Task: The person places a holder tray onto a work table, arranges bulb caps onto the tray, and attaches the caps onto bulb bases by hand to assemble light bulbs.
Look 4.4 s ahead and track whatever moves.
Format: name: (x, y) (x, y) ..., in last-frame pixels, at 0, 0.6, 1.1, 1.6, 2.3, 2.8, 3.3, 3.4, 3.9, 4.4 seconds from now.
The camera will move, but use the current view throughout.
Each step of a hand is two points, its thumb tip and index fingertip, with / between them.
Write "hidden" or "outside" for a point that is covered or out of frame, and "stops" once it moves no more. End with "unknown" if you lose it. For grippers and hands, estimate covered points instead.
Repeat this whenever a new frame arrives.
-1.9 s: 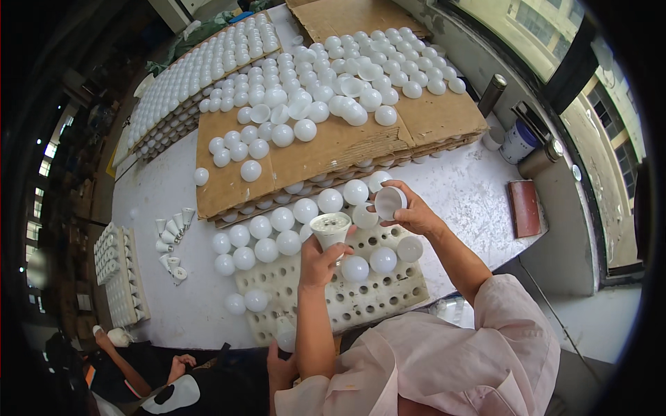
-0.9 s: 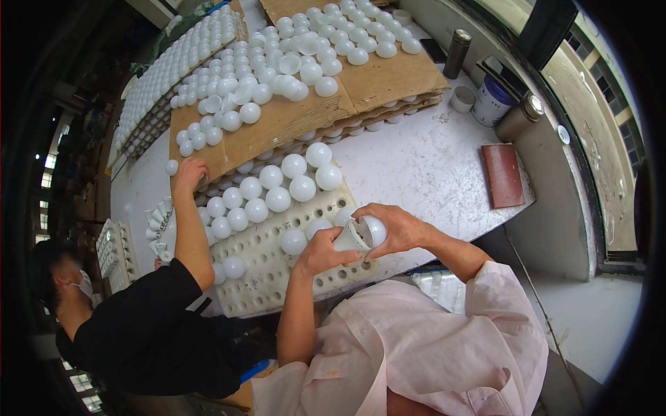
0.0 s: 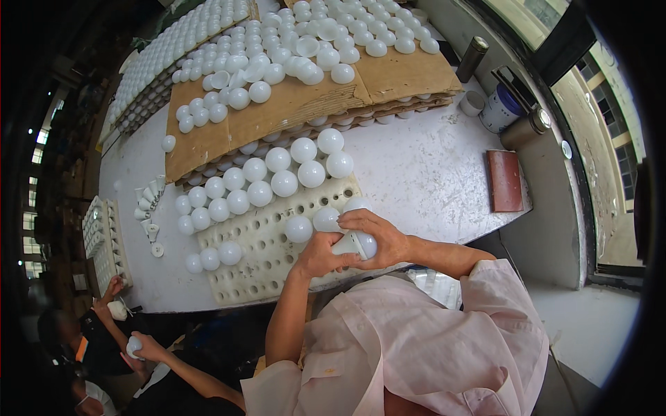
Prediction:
white dome bulb cap: (365, 245) (339, 238) (299, 217) (286, 227) (272, 239) stops
white conical bulb base: (347, 245) (324, 258) hidden hidden hidden hidden hidden hidden hidden hidden
white dome bulb cap: (259, 92) (259, 92) (259, 92) (259, 92) (259, 92) (267, 94) (282, 95) (305, 106) (336, 205) (343, 236)
white conical bulb base: hidden hidden hidden (162, 181) (162, 181) (171, 187) (172, 177) (191, 167) (290, 225) (310, 252)
left hand: (359, 260)/(353, 252) (318, 241)/(338, 249) (207, 245)/(216, 239) (175, 187)/(176, 186) (176, 191)/(160, 188) (181, 191)/(173, 195) (171, 166)/(173, 149) (207, 172)/(210, 154) (310, 245)/(310, 223) (328, 266)/(325, 245)
right hand: (352, 258)/(343, 226) (337, 264)/(323, 221) (297, 235)/(287, 201) (285, 255)/(268, 234) (282, 248)/(269, 225) (273, 110)/(266, 85) (274, 109)/(280, 81) (296, 123)/(306, 89) (337, 235)/(322, 184) (347, 262)/(323, 219)

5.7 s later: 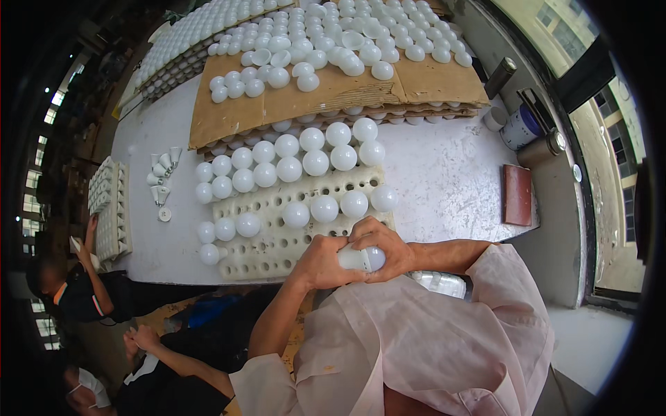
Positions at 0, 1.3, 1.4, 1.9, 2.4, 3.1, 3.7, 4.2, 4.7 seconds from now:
white dome bulb cap: (373, 258) (267, 218) (269, 219) (275, 224) (270, 221) stops
white dome bulb cap: (308, 81) (308, 81) (308, 81) (308, 81) (308, 81) (305, 82) (352, 86) (388, 203) (387, 232)
white conical bulb base: (175, 154) (175, 154) (175, 154) (175, 154) (175, 154) (178, 156) (211, 144) (353, 214) (362, 240)
left hand: (361, 277)/(354, 253) (324, 263)/(320, 254) (318, 261)/(313, 253) (191, 173)/(185, 170) (185, 167)/(174, 167) (187, 163)/(188, 165) (227, 158)/(222, 140) (358, 239)/(355, 211) (365, 261)/(364, 234)
right hand: (359, 276)/(355, 248) (283, 230)/(258, 214) (282, 231)/(260, 214) (291, 239)/(272, 218) (291, 239)/(274, 221) (302, 88)/(308, 64) (345, 84)/(355, 76) (389, 230)/(377, 182) (380, 260)/(376, 217)

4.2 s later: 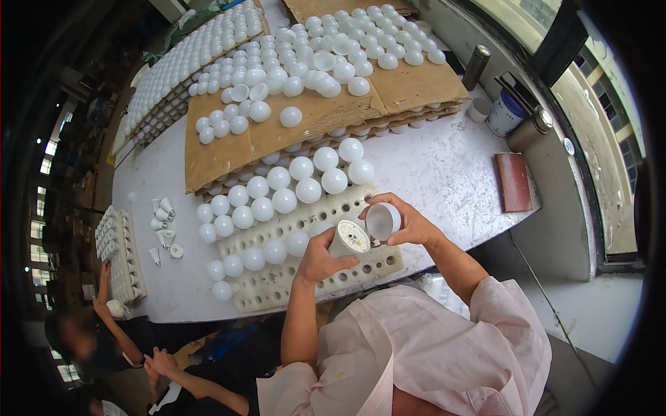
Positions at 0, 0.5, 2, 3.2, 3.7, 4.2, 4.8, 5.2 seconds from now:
white dome bulb cap: (382, 220) (386, 247) (371, 267) (385, 240) stops
white conical bulb base: (349, 239) (361, 261) (354, 273) hidden hidden hidden hidden hidden
white dome bulb cap: hidden hidden hidden hidden hidden (313, 84) (317, 84) (395, 129)
left hand: (359, 260)/(352, 233) (370, 279)/(365, 252) (367, 265)/(367, 266) (349, 256)/(348, 253) (331, 273)/(329, 269) (329, 279)/(327, 278) (326, 261)/(324, 256) (221, 214)/(217, 207)
right hand: (386, 248)/(368, 201) (383, 275)/(372, 236) (363, 281)/(354, 266) (390, 221)/(386, 200) (336, 103)/(335, 77) (314, 97)/(314, 75) (311, 87)/(320, 73) (407, 124)/(393, 114)

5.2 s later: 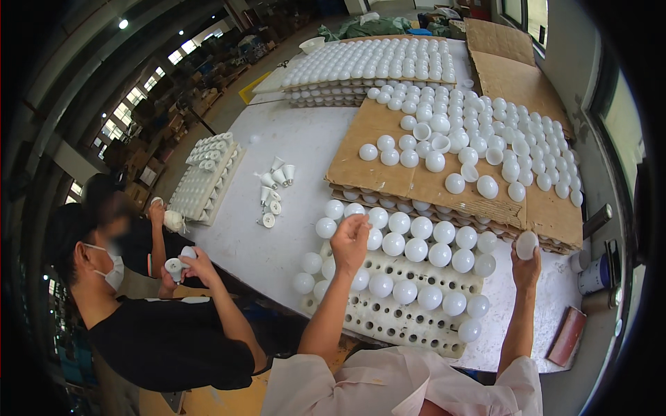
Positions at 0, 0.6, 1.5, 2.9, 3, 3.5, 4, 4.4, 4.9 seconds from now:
white dome bulb cap: (526, 245) (518, 319) (508, 328) (471, 332) (468, 334) (463, 336) (459, 344) (460, 351) (453, 355)
white conical bulb base: (267, 220) (267, 220) (293, 247) (468, 327) (466, 329) (464, 332) (467, 339) (472, 344) (471, 347)
left hand: (364, 225)/(362, 217) (265, 234)/(261, 221) (281, 250)/(287, 239) (442, 345)/(450, 328) (440, 346)/(449, 327) (440, 350)/(448, 330) (442, 355)/(447, 339) (451, 358)/(446, 347) (455, 357)/(449, 347)
right hand: (537, 248)/(530, 232) (526, 315)/(528, 301) (514, 330)/(516, 311) (460, 350)/(474, 314) (457, 352)/(470, 315) (453, 354)/(466, 316) (452, 359)/(464, 324) (452, 362)/(466, 333) (448, 362)/(461, 336)

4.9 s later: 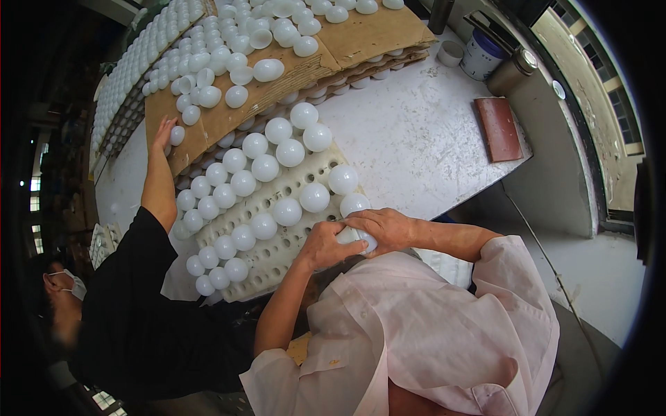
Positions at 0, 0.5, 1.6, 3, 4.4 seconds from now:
white dome bulb cap: (366, 241) (364, 251) (329, 219) (327, 225) (327, 225)
white dome bulb cap: (236, 97) (236, 97) (236, 97) (245, 96) (397, 223)
white conical bulb base: hidden hidden (145, 267) (169, 256) (380, 230)
left hand: (361, 246)/(353, 237) (363, 255)/(351, 246) (202, 239)/(210, 230) (180, 256)/(170, 258) (373, 243)/(371, 225)
right hand: (365, 252)/(348, 223) (357, 258)/(344, 241) (340, 234)/(316, 207) (249, 110)/(244, 85) (392, 248)/(379, 202)

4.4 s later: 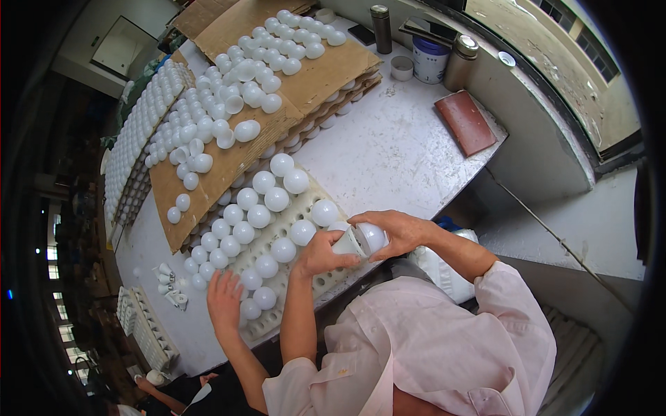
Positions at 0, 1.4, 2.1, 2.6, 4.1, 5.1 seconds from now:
white dome bulb cap: (371, 237) (363, 269) (301, 268) (302, 270) (302, 270) hidden
white conical bulb base: (348, 244) (341, 275) hidden hidden hidden hidden
white dome bulb cap: hidden (226, 138) (226, 138) (226, 138) (239, 180) (343, 207)
white conical bulb base: hidden hidden (184, 318) (184, 318) (184, 284) (314, 235)
left hand: (357, 260)/(354, 245) (364, 277)/(354, 268) (244, 260)/(247, 254) (190, 301)/(183, 297) (179, 287)/(189, 273) (324, 248)/(328, 228)
right hand: (374, 261)/(352, 222) (362, 278)/(347, 266) (318, 278)/(290, 273) (307, 280)/(289, 273) (246, 185)/(242, 159) (359, 225)/(327, 191)

